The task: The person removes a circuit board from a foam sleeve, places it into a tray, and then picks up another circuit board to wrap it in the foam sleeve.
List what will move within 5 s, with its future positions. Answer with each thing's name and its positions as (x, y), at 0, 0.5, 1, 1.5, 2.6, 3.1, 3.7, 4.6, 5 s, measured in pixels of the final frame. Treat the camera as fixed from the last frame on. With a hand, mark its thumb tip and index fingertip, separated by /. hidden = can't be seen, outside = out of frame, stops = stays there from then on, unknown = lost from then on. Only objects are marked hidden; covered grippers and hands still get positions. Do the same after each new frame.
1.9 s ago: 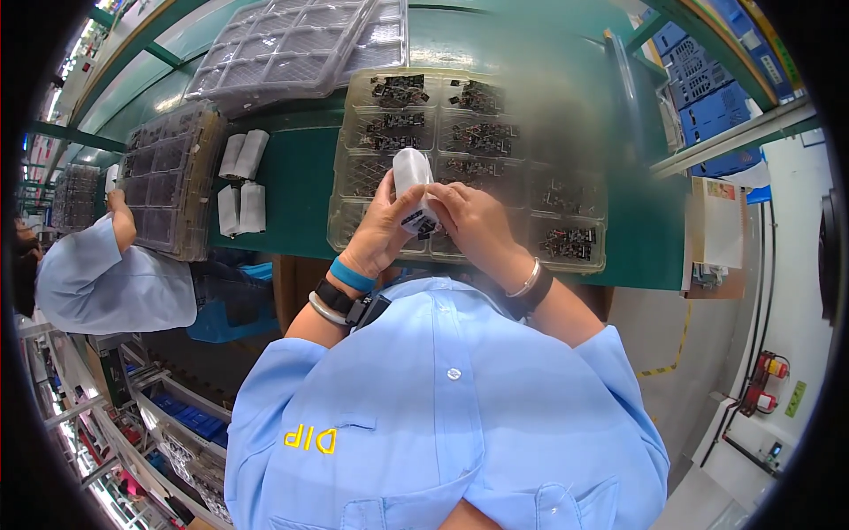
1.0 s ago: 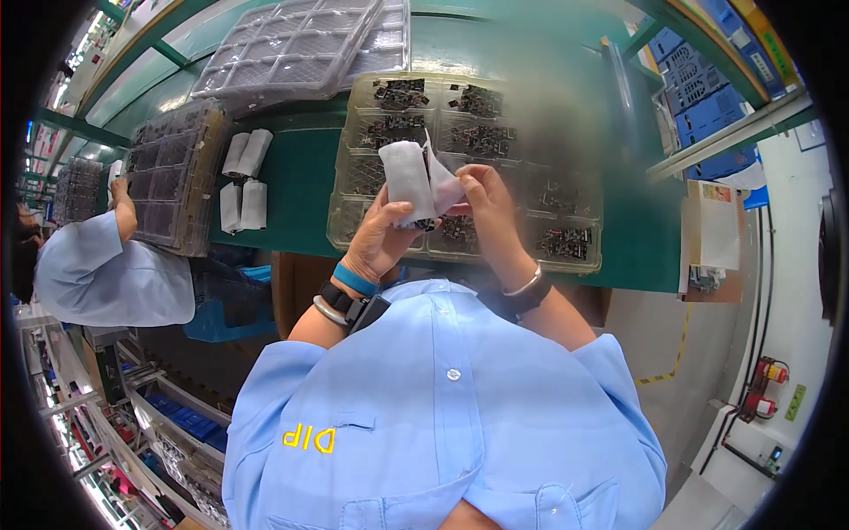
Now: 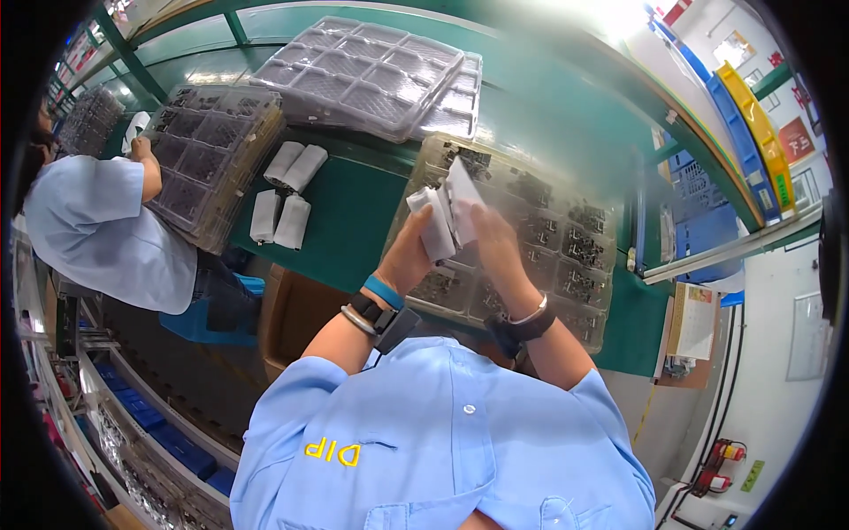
white foam sleeve: (447, 212) (467, 187) (477, 174) (504, 170) (565, 198) (557, 180) (567, 219) (582, 243) (583, 260)
bunch of black circuit boards: (446, 220) (418, 208) (416, 217) (432, 214) (426, 251) (432, 259) (368, 219) stops
left hand: (431, 208)/(450, 199) (424, 207)/(440, 203) (434, 206)/(450, 207) (446, 207)/(457, 206) (445, 246)/(454, 240) (449, 249)/(452, 243) (378, 213)/(382, 205) (406, 224)/(407, 194) (485, 271)/(507, 243)
right hand: (476, 206)/(460, 207) (513, 181)/(488, 178) (519, 154)/(490, 148) (548, 162)/(515, 149) (673, 167)/(639, 129) (700, 189)/(688, 165) (700, 229)/(684, 203) (684, 252)/(672, 224) (676, 260)/(656, 229)

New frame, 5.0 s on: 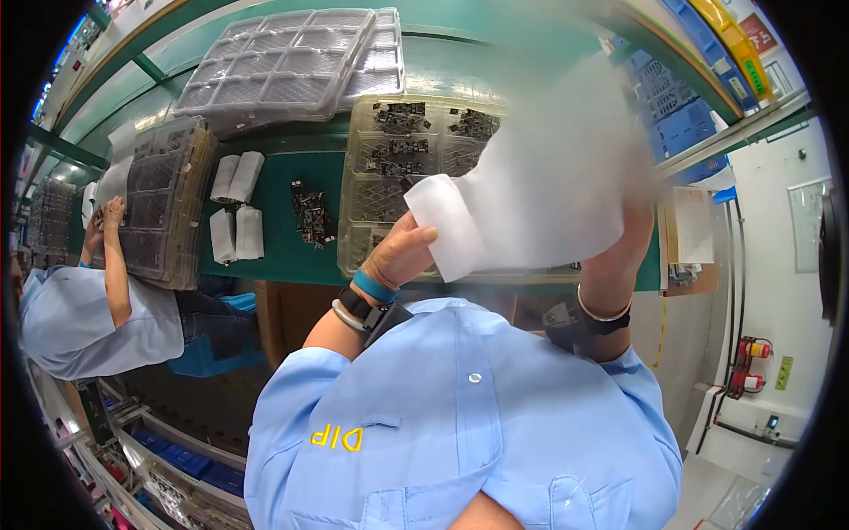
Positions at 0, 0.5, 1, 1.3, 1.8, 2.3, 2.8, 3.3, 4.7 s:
white foam sleeve: (537, 192) (498, 161) (462, 149) (359, 243) (437, 156) (340, 222) (399, 175) (347, 231) (372, 201)
left hand: (434, 229)/(456, 192) (431, 207)/(425, 173) (397, 204)/(389, 175) (401, 222)/(394, 189) (383, 201)/(392, 182) (365, 210)/(366, 185) (361, 204)/(364, 184) (347, 215)/(349, 189) (358, 204)/(363, 184)
right hand: (649, 170)/(614, 137) (579, 175)/(537, 145) (422, 204)/(410, 180) (394, 226)/(381, 197) (416, 198)/(400, 184) (392, 231)/(385, 200) (390, 208)/(379, 206) (366, 236)/(357, 202) (397, 198)/(387, 183)

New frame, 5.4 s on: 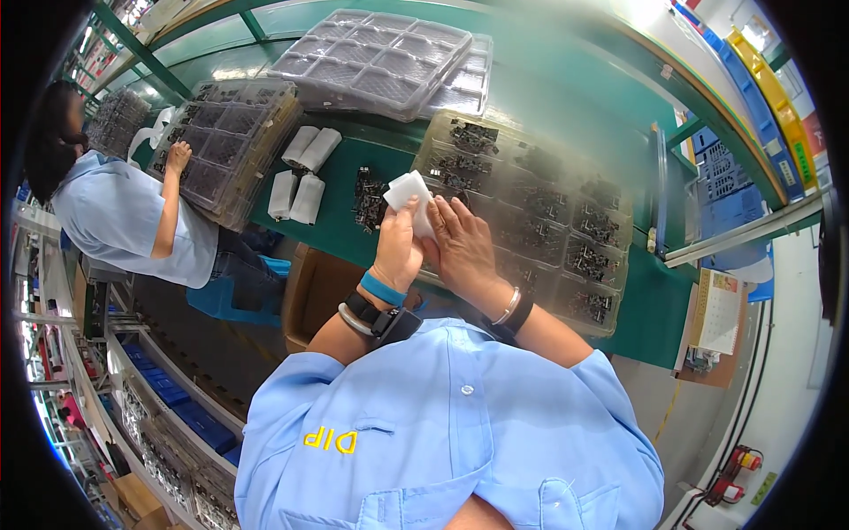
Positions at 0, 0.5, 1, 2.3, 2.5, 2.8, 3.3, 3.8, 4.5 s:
white foam sleeve: (411, 199) (443, 216) (549, 281) hidden hidden hidden hidden hidden hidden
small black circuit board: hidden hidden hidden hidden hidden (368, 180) (368, 180) (369, 182) (340, 168)
left hand: (417, 201)/(416, 188) (442, 216)/(449, 191) (537, 279)/(543, 266) (371, 205)/(375, 198) (356, 210)/(359, 203) (353, 210)/(355, 205) (367, 193)/(356, 193) (371, 186)/(363, 185) (343, 171)/(340, 167)
right hand: (427, 241)/(433, 204) (471, 228)/(468, 217) (553, 304)/(554, 295) (476, 211)/(482, 208) (470, 214)/(475, 210) (470, 214)/(469, 208) stops

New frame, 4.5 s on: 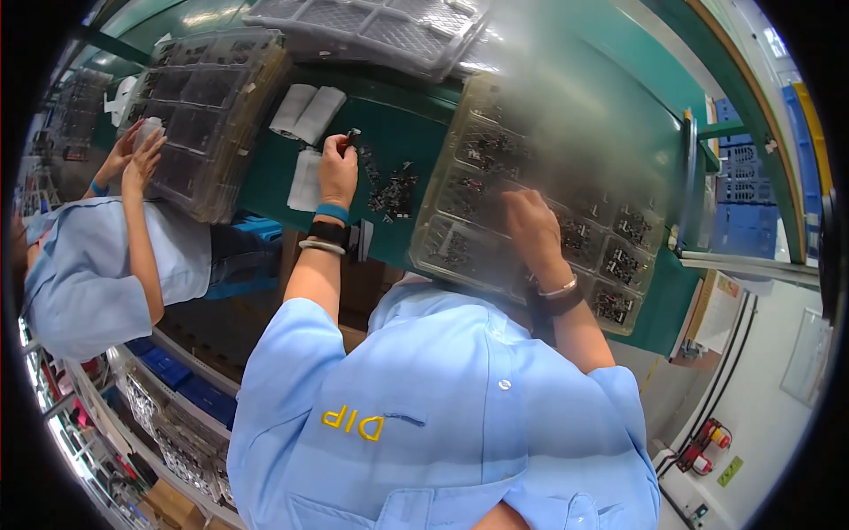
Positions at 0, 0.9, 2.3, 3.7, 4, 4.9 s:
small black circuit board: (348, 140) (468, 192) hidden hidden hidden hidden
left hand: (351, 142)/(346, 137) (437, 194)/(459, 170) (366, 158)/(349, 156) (393, 198)/(387, 189) (384, 199)/(377, 189) (455, 254)/(458, 250)
right hand: (513, 207)/(508, 197) (511, 198)/(497, 193) (513, 218)/(511, 207) (527, 241)/(523, 230) (527, 245)/(523, 234) (504, 253)/(500, 241)

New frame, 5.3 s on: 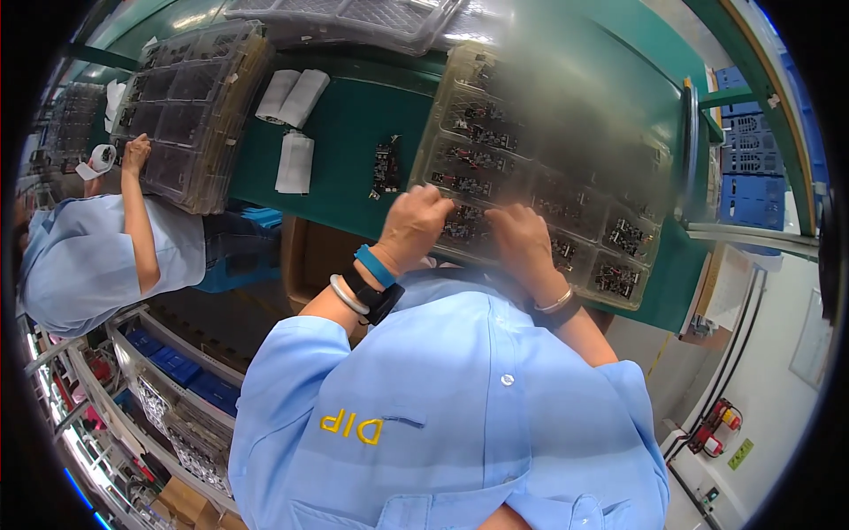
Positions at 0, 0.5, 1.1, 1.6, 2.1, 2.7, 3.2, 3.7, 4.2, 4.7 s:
clear plastic compartment tray: (348, 16) (348, 16) (348, 16) (348, 16) outside outside outside outside outside outside
stack of clear plastic trays: (345, 26) (345, 26) (345, 26) (345, 26) (331, 7) outside outside outside outside outside
left hand: (440, 211)/(441, 204) (389, 167)/(372, 145) (371, 103)/(368, 90) (392, 70)/(391, 64) (402, 51)/(406, 47) (362, 21)/(363, 15) (347, 13)/(339, 8) (333, 11)/(328, 4) (336, 7)/(329, 1) (343, 26)/(341, 20)
right hand: (497, 226)/(491, 216) (508, 222)/(503, 214) (513, 165)/(506, 151) (423, 52)/(421, 37) (420, 47)/(418, 38) (389, 12)/outside outside outside outside outside

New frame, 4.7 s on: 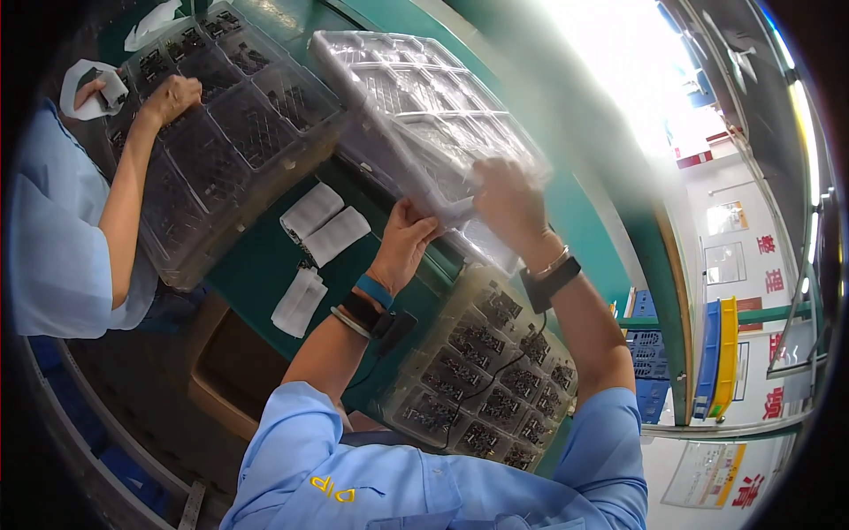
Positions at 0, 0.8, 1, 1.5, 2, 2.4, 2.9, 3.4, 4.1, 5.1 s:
clear plastic compartment tray: (431, 113) (428, 115) (433, 110) (471, 78) (492, 176) (555, 286) (560, 377) (520, 402) (494, 388) (487, 378)
left hand: (435, 213)/(427, 193) (429, 215)/(418, 211) (425, 221)/(414, 218) (415, 214)/(401, 205) (306, 156)/(326, 157) (296, 126)/(337, 134) (398, 269)/(402, 254) (401, 385)/(399, 356) (365, 378)/(364, 351) (351, 328)/(349, 297)
right hand: (482, 190)/(482, 165) (473, 202)/(473, 192) (485, 190)/(489, 179) (513, 172)/(524, 161) (592, 321)/(603, 320) (615, 404)/(625, 401) (606, 481)/(620, 477) (548, 475)/(564, 466) (520, 473)/(526, 463) (552, 457)/(559, 450)

